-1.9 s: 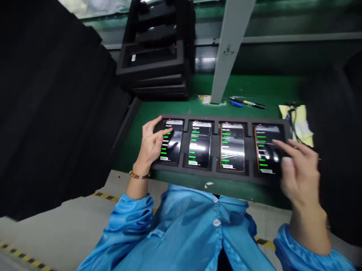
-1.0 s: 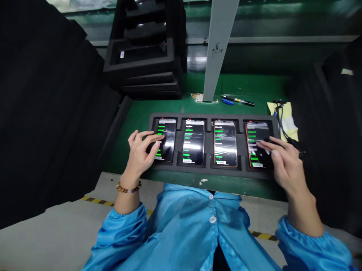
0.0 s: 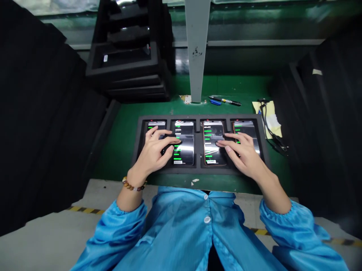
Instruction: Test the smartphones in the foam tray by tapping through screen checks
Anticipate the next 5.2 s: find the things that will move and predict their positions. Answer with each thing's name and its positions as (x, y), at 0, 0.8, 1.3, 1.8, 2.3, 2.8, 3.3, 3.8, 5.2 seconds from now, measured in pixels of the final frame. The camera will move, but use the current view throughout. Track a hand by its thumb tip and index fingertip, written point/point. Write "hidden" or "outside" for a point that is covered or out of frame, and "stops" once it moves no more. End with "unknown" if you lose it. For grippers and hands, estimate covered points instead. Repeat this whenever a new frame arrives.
left hand: (172, 145)/(179, 142) (173, 140)/(183, 132) (173, 144)/(183, 137) (141, 143)/(152, 136) (141, 141)/(153, 136) (142, 140)/(137, 125) (147, 142)/(137, 124) (149, 142)/(138, 125) (150, 148)/(154, 142)
right hand: (230, 149)/(219, 144) (225, 138)/(218, 131) (224, 140)/(214, 134) (227, 150)/(216, 142) (227, 152)/(218, 143) (195, 157)/(183, 149) (227, 156)/(217, 149) (259, 161)/(249, 152) (215, 150)/(205, 140)

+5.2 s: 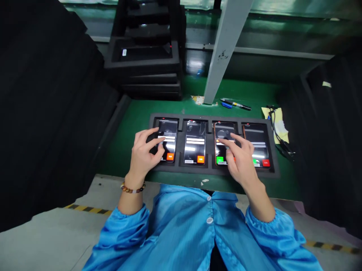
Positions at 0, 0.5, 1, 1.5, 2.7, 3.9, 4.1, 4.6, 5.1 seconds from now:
dark-edged smartphone: (166, 141) (166, 141) (161, 140) (154, 137) (162, 141) stops
left hand: (161, 145)/(165, 140) (164, 146)/(167, 135) (170, 138)/(161, 119) (158, 135)/(150, 120) (199, 141)/(196, 117) (154, 147)/(148, 132) (159, 142)/(161, 133) (158, 143)/(164, 137) (150, 144)/(155, 134)
right hand: (228, 151)/(217, 140) (239, 145)/(241, 131) (244, 145)/(266, 129) unknown

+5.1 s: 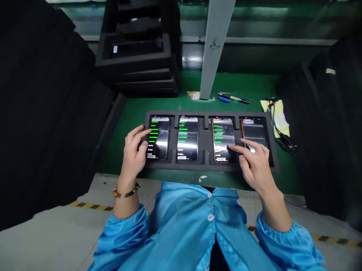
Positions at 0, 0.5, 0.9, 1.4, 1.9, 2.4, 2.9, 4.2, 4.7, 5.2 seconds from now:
left hand: (146, 141)/(151, 131) (143, 144)/(145, 132) (149, 143)/(145, 130) (169, 131)/(161, 111) (167, 127)/(164, 111) (167, 127)/(166, 114) (197, 130)/(198, 111) (154, 146)/(156, 137) (155, 138)/(158, 128) (157, 143)/(160, 134)
right hand: (241, 158)/(229, 147) (203, 155)/(191, 148) (237, 148)/(229, 136) (255, 137)/(260, 130) (258, 136)/(257, 132) (261, 139)/(258, 133) (225, 138)/(226, 129) (261, 150)/(251, 141) (259, 139)/(252, 128) (259, 157)/(248, 149)

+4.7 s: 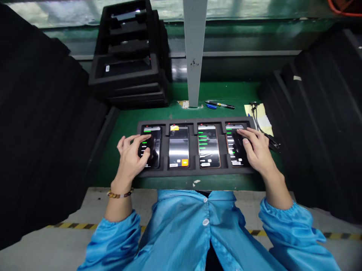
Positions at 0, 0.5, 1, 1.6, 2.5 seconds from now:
left hand: (148, 148)/(150, 137) (150, 153)/(153, 143) (169, 151)/(177, 139) (154, 150)/(159, 138) (142, 155)/(137, 140)
right hand: (245, 141)/(238, 131) (246, 158)/(236, 151) (218, 145)/(210, 139) (250, 161)/(240, 151) (203, 165)/(192, 154)

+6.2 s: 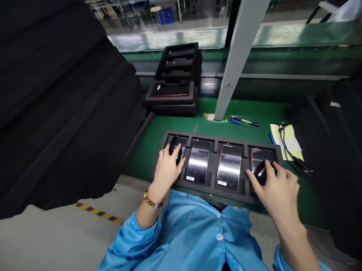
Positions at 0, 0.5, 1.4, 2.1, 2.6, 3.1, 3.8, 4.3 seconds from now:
dark-edged smartphone: (175, 154) (174, 155) (171, 162) stops
dark-edged smartphone: (198, 160) (198, 160) (198, 160) (198, 170) stops
orange-edged smartphone: (229, 167) (229, 167) (229, 165) (228, 174) stops
orange-edged smartphone: (263, 172) (260, 171) (266, 182) stops
long blue plastic stick: (272, 139) (272, 139) (272, 139) (272, 139) (272, 139) (269, 141) (265, 144) (195, 174)
left hand: (181, 157)/(179, 145) (184, 152)/(180, 140) (210, 162)/(209, 147) (208, 167)/(208, 155) (209, 167)/(209, 155) (198, 160)/(195, 149) (155, 143)/(158, 143) (178, 176)/(179, 169)
right hand: (251, 171)/(266, 160) (247, 169)/(262, 158) (218, 165)/(227, 151) (221, 174)/(229, 160) (221, 173)/(228, 159) (252, 135)/(254, 133) (310, 134)/(300, 127) (205, 174)/(204, 171)

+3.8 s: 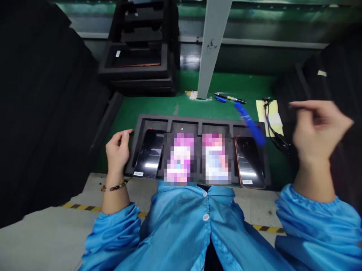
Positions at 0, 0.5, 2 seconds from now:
long blue plastic stick: (250, 123) (177, 164) (312, 205)
left hand: (127, 133)/(132, 133) (157, 168)/(158, 160) (129, 130)/(130, 135)
right hand: (296, 108)/(287, 102) (188, 163)/(188, 159) (260, 175)/(276, 187)

